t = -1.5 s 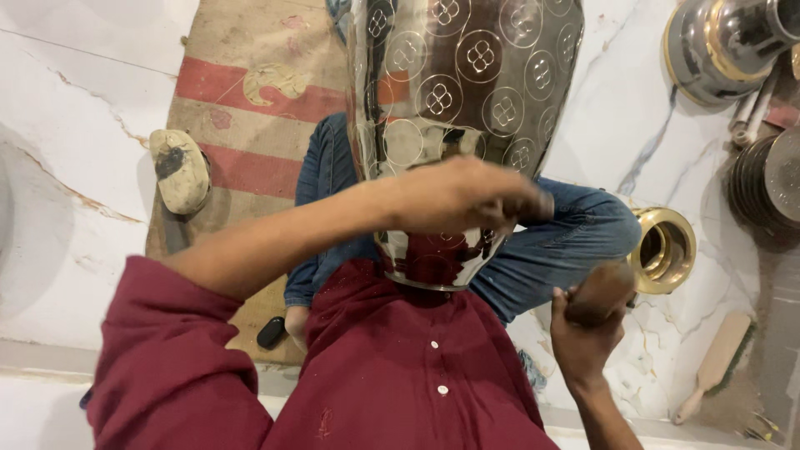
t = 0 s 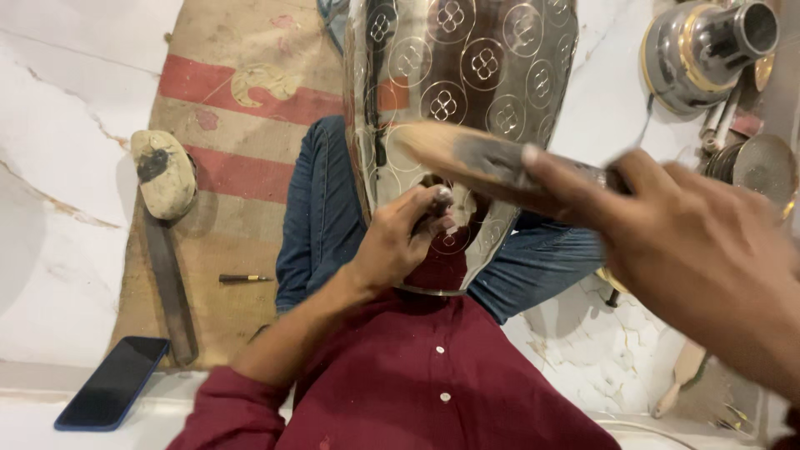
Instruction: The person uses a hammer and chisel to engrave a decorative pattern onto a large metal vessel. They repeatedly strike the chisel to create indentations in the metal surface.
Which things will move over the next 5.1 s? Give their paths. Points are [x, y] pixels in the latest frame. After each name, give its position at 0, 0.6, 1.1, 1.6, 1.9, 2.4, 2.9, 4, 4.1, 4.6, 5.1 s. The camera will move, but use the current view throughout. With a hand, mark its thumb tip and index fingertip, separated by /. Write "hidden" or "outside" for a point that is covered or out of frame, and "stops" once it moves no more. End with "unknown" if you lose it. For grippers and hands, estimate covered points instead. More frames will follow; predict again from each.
flat wooden mallet stick: [581, 188] [540, 240] [614, 203] [547, 218] [592, 223] [576, 270] [592, 307] [610, 269] [569, 237] [603, 204] [596, 208]
small metal chisel: [434, 204] [417, 216] [404, 225] [402, 216] [402, 209] [447, 209] [465, 248] [481, 194] [480, 194] [387, 202] [469, 177]
left hand: [449, 223]/[446, 195] [417, 234]/[411, 227] [428, 224]/[407, 211] [400, 221]/[393, 198] [422, 213]/[415, 201] [444, 230]/[464, 203] [446, 255]/[480, 245] [464, 211]/[503, 187] [465, 212]/[501, 186] [411, 192]/[395, 167] [460, 200]/[482, 169]
right hand: [621, 238]/[562, 178] [523, 243]/[397, 217] [575, 197]/[500, 162] [525, 223]/[435, 178] [577, 235]/[505, 179] [566, 274]/[589, 217] [521, 289]/[548, 279] [558, 278]/[603, 246] [569, 273]/[601, 228] [591, 221]/[521, 159] [596, 259]/[623, 194]

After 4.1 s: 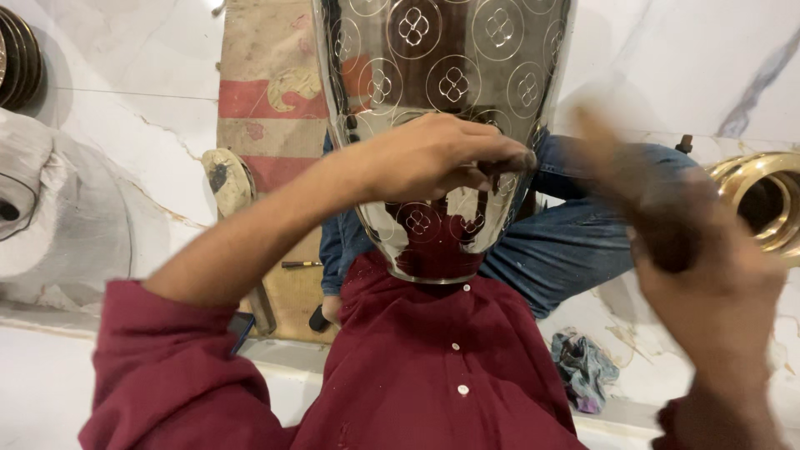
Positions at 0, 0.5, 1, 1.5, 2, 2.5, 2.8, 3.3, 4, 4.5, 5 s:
flat wooden mallet stick: [644, 200] [603, 168] [659, 162] [591, 215] [686, 265] [728, 136] [582, 103] [584, 136] [458, 130] [676, 127] [652, 203]
small metal chisel: [502, 164] [400, 185] [484, 147] [526, 149] [538, 170] [501, 135] [424, 146] [395, 174] [431, 152] [459, 136] [504, 160]
left hand: [488, 186]/[525, 151] [428, 171]/[403, 148] [479, 173]/[496, 135] [504, 175]/[560, 128] [508, 188]/[572, 163] [499, 165]/[518, 119] [459, 157]/[446, 131] [434, 168]/[411, 164] [414, 173]/[409, 170] [473, 160]/[475, 115] [486, 185]/[519, 153]
right hand: [649, 246]/[687, 186] [601, 189]/[476, 129] [672, 229]/[688, 141] [562, 275]/[628, 212] [619, 267]/[744, 243] [661, 212]/[694, 164] [602, 161]/[616, 99] [562, 178]/[556, 121] [527, 184]/[496, 125] [603, 165]/[605, 94] [623, 248]/[661, 190]

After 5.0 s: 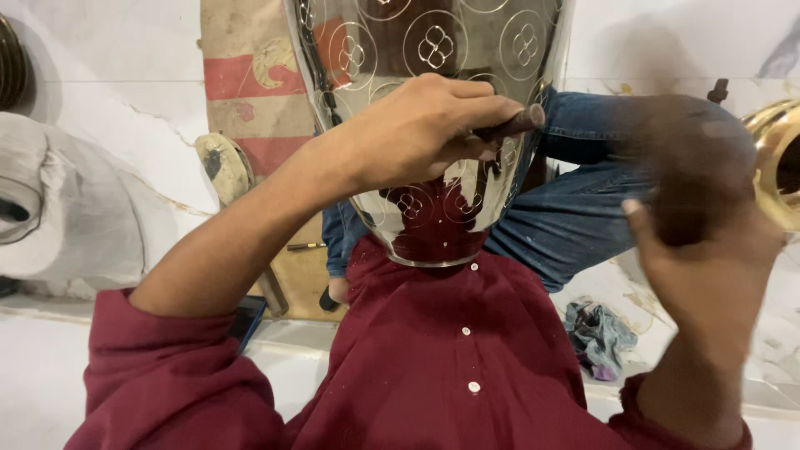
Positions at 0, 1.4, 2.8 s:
flat wooden mallet stick: [675, 162] [562, 82] [609, 109]
small metal chisel: [506, 125] [406, 141] [415, 148]
left hand: [488, 154]/[522, 116] [443, 150]/[425, 128] [454, 142]/[437, 115]
right hand: [641, 213]/[686, 148] [614, 148]/[625, 71] [604, 126]/[584, 69]

